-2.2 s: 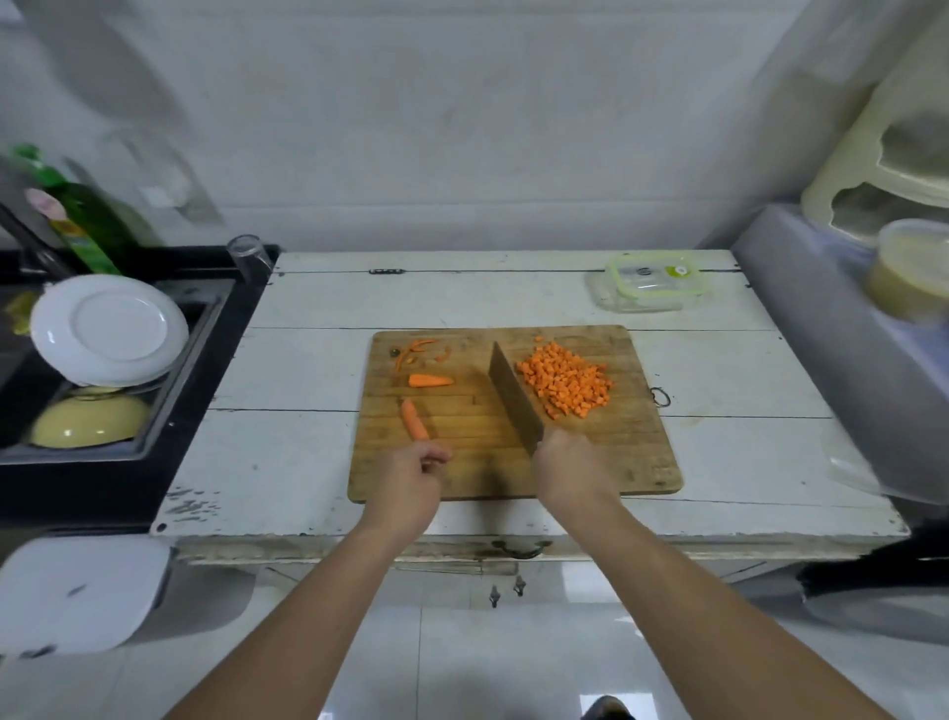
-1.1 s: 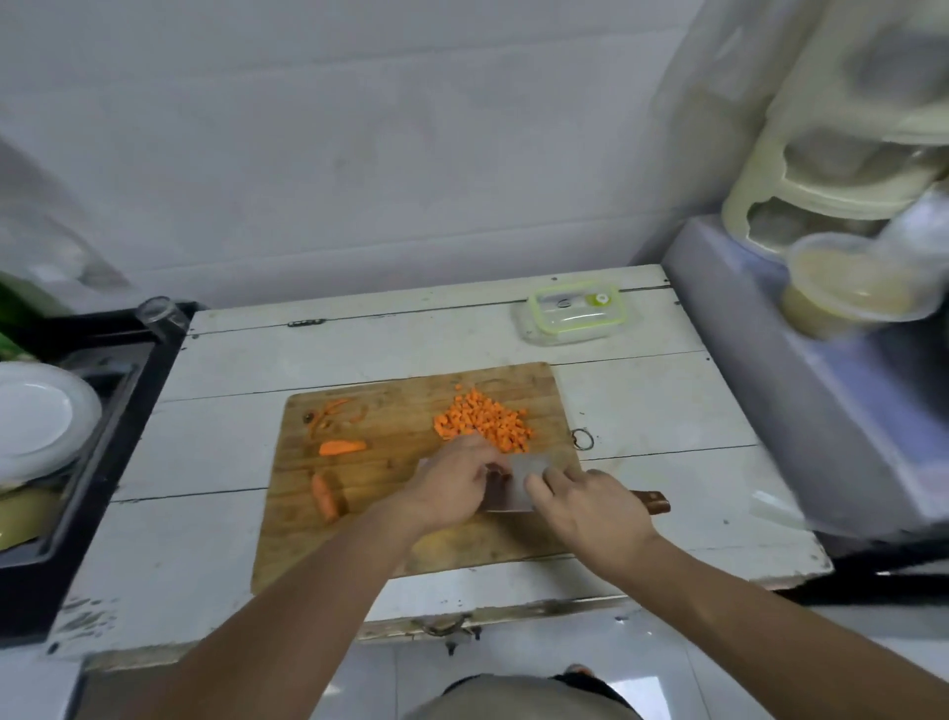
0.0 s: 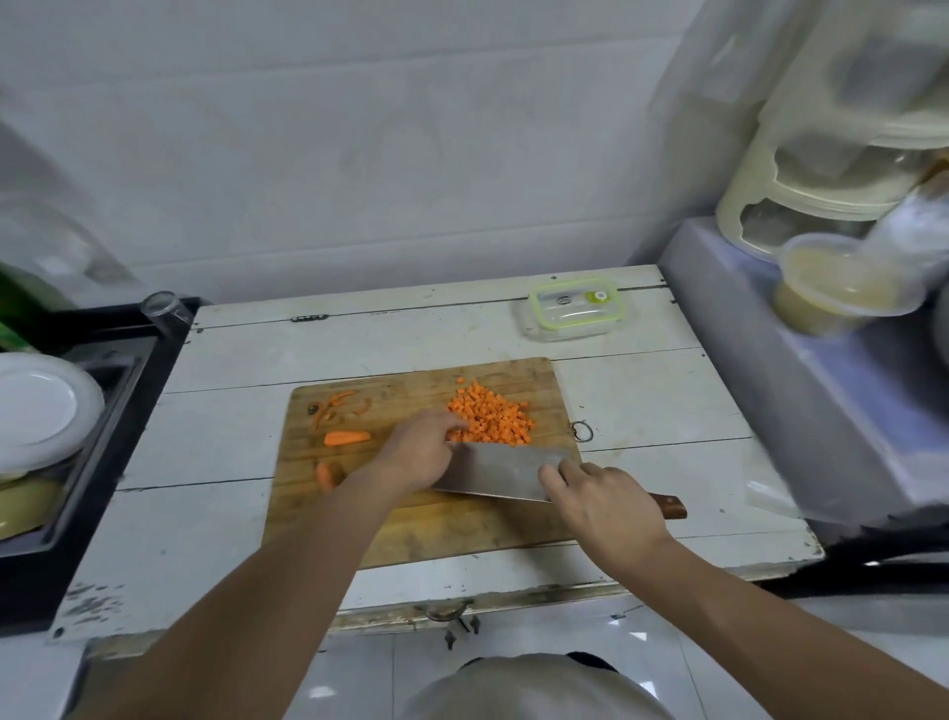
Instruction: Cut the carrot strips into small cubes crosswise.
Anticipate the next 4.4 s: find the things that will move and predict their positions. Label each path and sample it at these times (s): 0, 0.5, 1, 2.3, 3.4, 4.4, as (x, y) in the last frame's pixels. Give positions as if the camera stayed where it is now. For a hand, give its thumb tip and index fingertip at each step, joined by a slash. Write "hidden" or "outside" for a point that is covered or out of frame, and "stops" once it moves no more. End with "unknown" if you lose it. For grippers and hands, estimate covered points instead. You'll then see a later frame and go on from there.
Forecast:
cleaver with wooden handle: (507, 472) (491, 480) (448, 479) (430, 482) (401, 486) (413, 459)
tapered carrot piece: (347, 438) hidden hidden (401, 507) (404, 508) (397, 501)
left hand: (435, 436)/(468, 426) (386, 410)/(408, 394) (359, 434)/(357, 426) (390, 517)/(392, 520) (389, 504)/(402, 507) (398, 502)/(401, 511)
right hand: (612, 516)/(574, 491) (594, 538)/(561, 506) (485, 508)/(492, 531) (464, 515)/(472, 527) (455, 547)/(446, 533) (444, 512)/(443, 500)

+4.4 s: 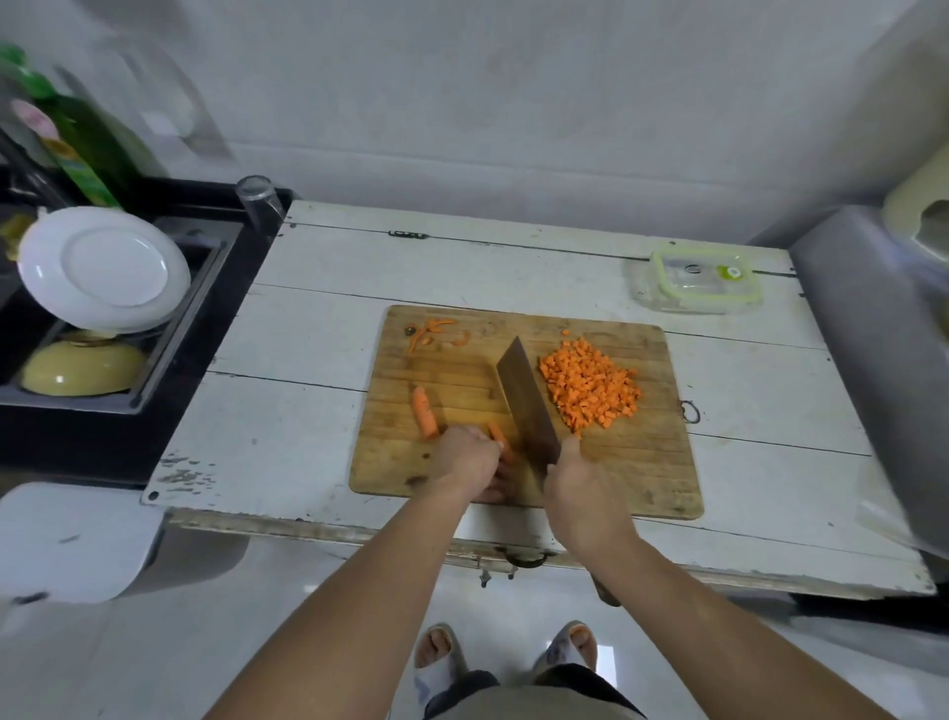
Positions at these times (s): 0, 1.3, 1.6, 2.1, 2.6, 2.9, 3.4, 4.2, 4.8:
cleaver with wooden handle: (529, 404) (492, 405) (511, 410) (607, 414) (591, 415) (549, 410) (556, 406) (530, 429) (528, 433)
tapered carrot piece: (500, 442) (510, 442) (513, 444) (518, 448) (504, 441) (495, 436) (521, 442) (518, 442) (511, 446)
left hand: (499, 443)/(503, 453) (494, 441)/(508, 446) (492, 449)/(506, 456) (484, 435)/(543, 422) (496, 442)/(492, 441) (494, 447)/(490, 434) (511, 457)/(515, 446) (501, 454)/(504, 461) (498, 455)/(499, 464)
right hand: (556, 465)/(555, 452) (532, 492)/(522, 454) (549, 482)/(543, 462) (633, 461)/(618, 445) (637, 471)/(619, 459) (592, 475)/(583, 463) (598, 450)/(592, 454) (578, 500)/(564, 487) (571, 508)/(561, 501)

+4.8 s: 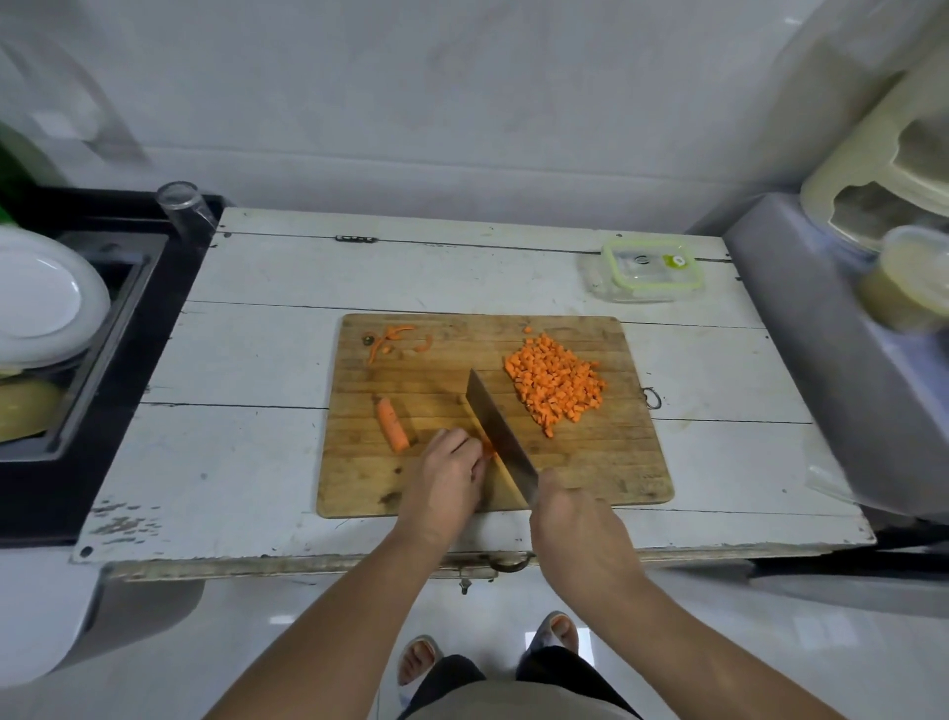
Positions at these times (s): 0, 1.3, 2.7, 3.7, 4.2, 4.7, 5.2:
cleaver with wooden handle: (503, 436) (499, 428) (494, 437) (472, 453) (483, 440) (528, 390) (556, 421)
tapered carrot piece: (486, 451) (475, 453) (460, 469) (497, 435) hidden hidden hidden
left hand: (473, 461)/(475, 470) (466, 468)/(477, 460) (456, 494)/(461, 481) (455, 501)/(463, 484) (435, 480)/(443, 451) (426, 482)/(437, 456) (487, 425)/(521, 418)
right hand: (553, 508)/(543, 502) (534, 484)/(535, 484) (529, 488)/(532, 487) (514, 517)/(508, 507) (515, 480)/(516, 485) (566, 432)/(558, 430) (666, 446)/(642, 436)

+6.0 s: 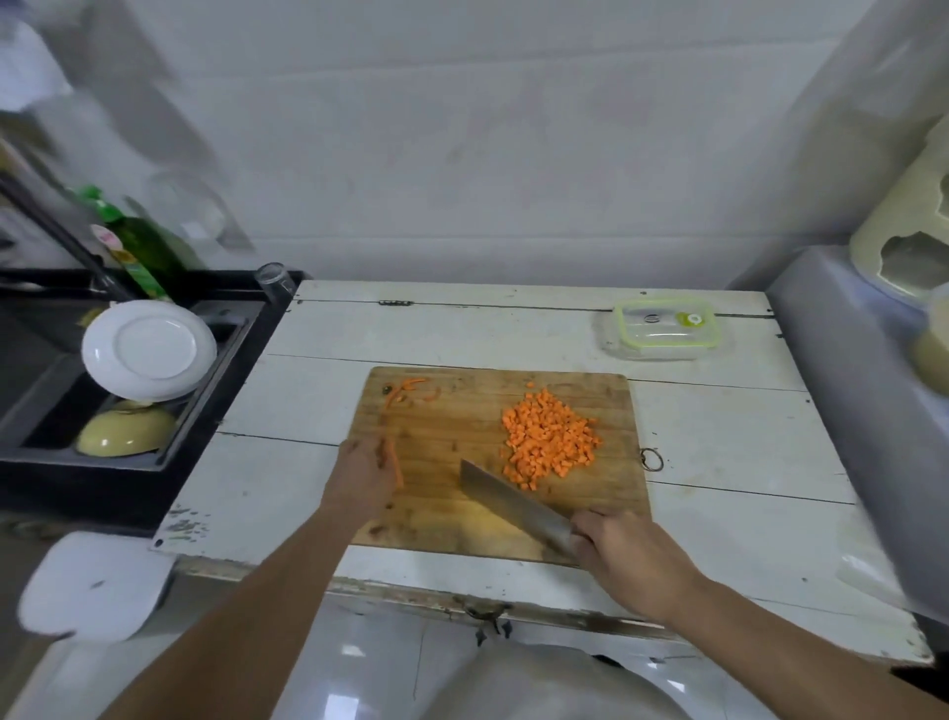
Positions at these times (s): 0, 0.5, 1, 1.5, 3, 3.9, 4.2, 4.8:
cleaver with wooden handle: (519, 511) (515, 455) (486, 472) (442, 497) stops
thick carrot piece: (391, 463) (434, 501) (423, 507) (422, 507) (421, 492) (418, 499) (418, 498) (412, 492)
left hand: (385, 457)/(393, 459) (435, 503)/(422, 485) (432, 509)/(427, 541) (432, 508)/(442, 535) (432, 496)/(449, 533) (431, 513)/(449, 525) (431, 508)/(449, 519) (429, 512)/(449, 517)
right hand: (574, 530)/(582, 547) (562, 492)/(571, 512) (509, 512)/(511, 518) (476, 542)/(481, 544) (500, 551)/(481, 532) (493, 544)/(484, 532) (500, 548)/(483, 533) (505, 555)/(481, 530)

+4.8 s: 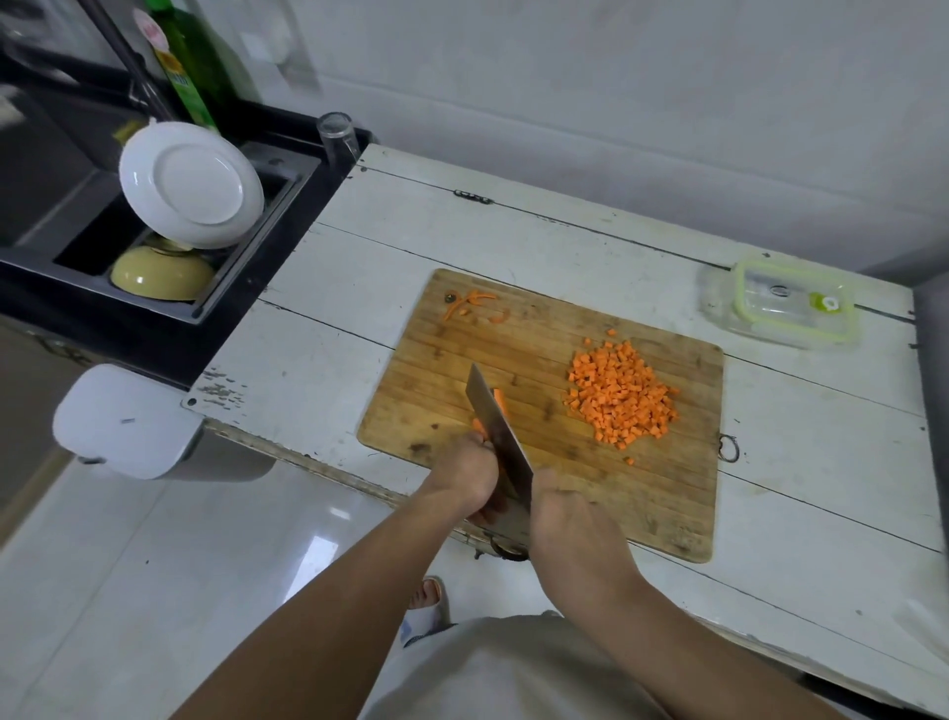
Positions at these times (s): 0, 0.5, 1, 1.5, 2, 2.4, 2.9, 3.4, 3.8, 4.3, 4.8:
cleaver with wooden handle: (501, 434) (488, 406) (580, 411) (615, 411) (591, 426) (596, 432) (606, 444) (597, 451) (544, 438) (530, 441) (521, 412)
thick carrot piece: (480, 430) (482, 433) (507, 458) (499, 461) (449, 434) (444, 431) (438, 426) stops
thin carrot slice / strips: (500, 402) (500, 402) (500, 402) (500, 402) (500, 402) (502, 435) (503, 395) (522, 453) (523, 456) (515, 441) (511, 446)
left hand: (481, 445)/(498, 455) (490, 442)/(502, 464) (488, 420)/(482, 441) (478, 450)/(488, 439) (436, 431)/(444, 419) (486, 423)/(519, 405) (491, 389)/(491, 391) (495, 416)/(525, 415) (509, 485)/(516, 445) (512, 500)/(515, 452) (515, 508)/(518, 455)
right hand: (565, 519)/(544, 486) (523, 482)/(524, 464) (612, 456)/(604, 459) (637, 462)/(637, 467) (611, 471)/(611, 475) (614, 477)/(609, 474) (624, 490)/(623, 491) (631, 505)/(620, 511) (583, 514)/(581, 499) (602, 560)/(577, 529) (564, 483)/(556, 469)

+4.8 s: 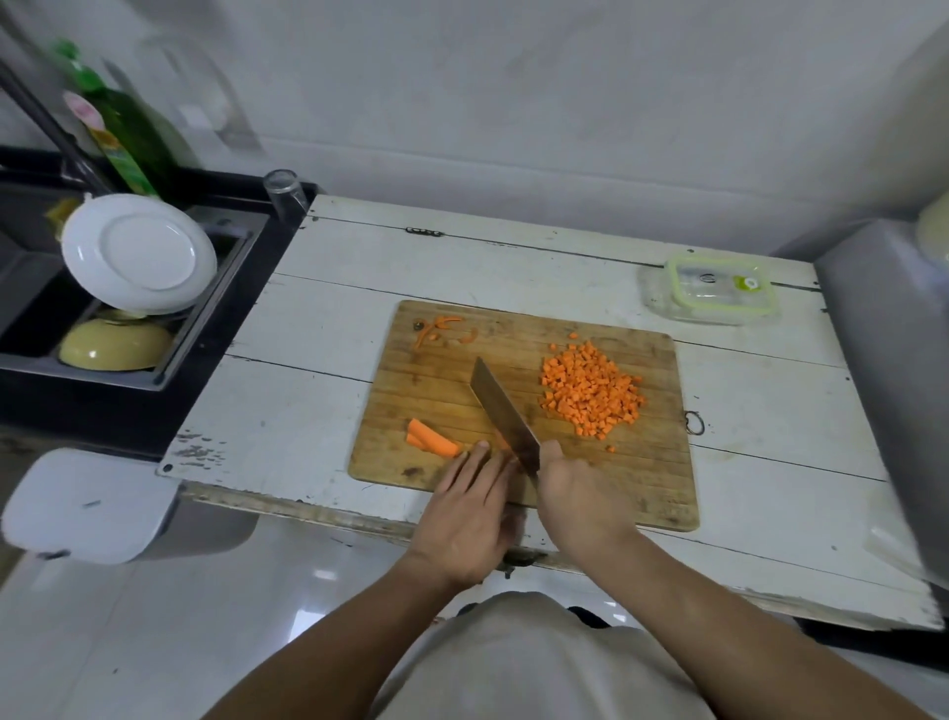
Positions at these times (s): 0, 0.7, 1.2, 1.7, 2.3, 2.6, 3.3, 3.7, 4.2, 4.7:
cleaver with wooden handle: (506, 417) (509, 443) (517, 447) (505, 434) (576, 428) (607, 433) (568, 424) (576, 425) (549, 431) (545, 417)
thin carrot slice / strips: (503, 448) (500, 454) hidden hidden (521, 449) (520, 460) (516, 440) (530, 436) (521, 429) (520, 429)
left hand: (515, 511)/(508, 461) (517, 513)/(506, 461) (524, 511)/(505, 460) (522, 515)/(506, 463) (500, 459)/(509, 432) (507, 455)/(549, 441) (501, 444)/(510, 435) (516, 442)/(518, 444) (502, 442)/(518, 436) (501, 441)/(513, 441)
right hand: (556, 476)/(547, 465) (582, 523)/(559, 492) (585, 522)/(564, 500) (566, 511)/(548, 489) (604, 467)/(598, 464) (634, 472)/(626, 471) (598, 468)/(595, 471) (612, 476)/(613, 481) (611, 497)/(592, 481) (584, 475)/(583, 477)

